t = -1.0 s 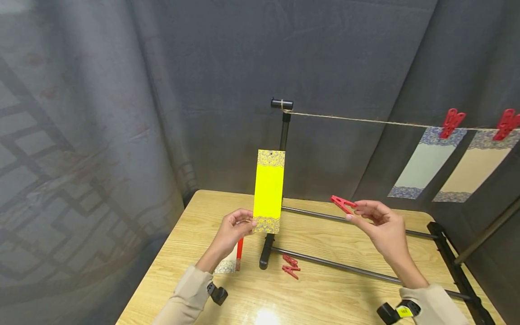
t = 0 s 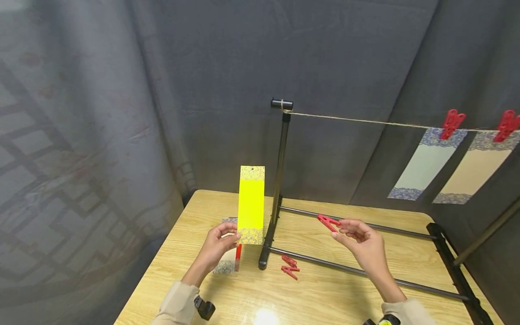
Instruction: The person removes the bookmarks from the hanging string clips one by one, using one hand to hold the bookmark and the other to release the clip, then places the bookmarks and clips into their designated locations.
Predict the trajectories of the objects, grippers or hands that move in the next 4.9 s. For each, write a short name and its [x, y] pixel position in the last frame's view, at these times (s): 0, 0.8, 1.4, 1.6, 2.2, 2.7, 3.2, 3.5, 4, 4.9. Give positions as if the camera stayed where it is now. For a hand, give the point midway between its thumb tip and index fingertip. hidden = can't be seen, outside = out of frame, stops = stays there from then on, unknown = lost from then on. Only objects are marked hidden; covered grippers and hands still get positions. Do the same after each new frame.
yellow bookmark: [251, 205] [241, 215] [234, 223] [233, 225] [232, 231] [232, 234] [230, 236] [228, 237] [229, 238] [229, 244]
red clothespin: [328, 223] [317, 237] [311, 247] [310, 249] [306, 255] [300, 262] [294, 266] stops
left hand: [241, 235] [233, 244] [228, 251] [226, 253] [223, 257] [221, 258] [219, 259] [218, 260] [218, 261] [218, 267]
right hand: [341, 230] [329, 245] [322, 256] [321, 259] [316, 265] [309, 271] [304, 276] [302, 276] stops

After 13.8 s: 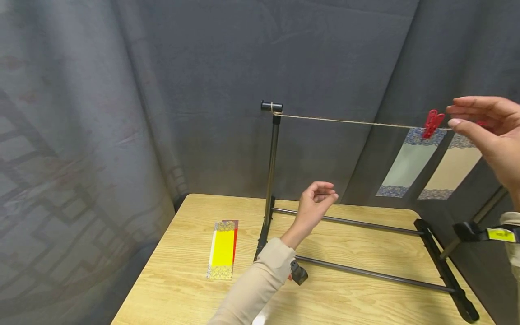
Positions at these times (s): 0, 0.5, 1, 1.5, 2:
left hand: [341, 193] [350, 193] [359, 196] [365, 199] [369, 202]
right hand: [463, 109] [468, 103] [464, 107] [457, 106] [449, 109]

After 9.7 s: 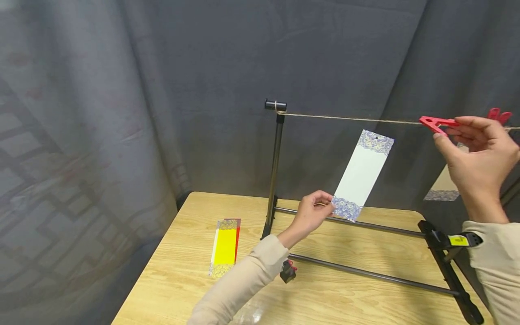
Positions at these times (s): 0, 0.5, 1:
red clothespin: [437, 125] [446, 129] [449, 137]
right hand: [458, 122] [467, 129] [468, 139]

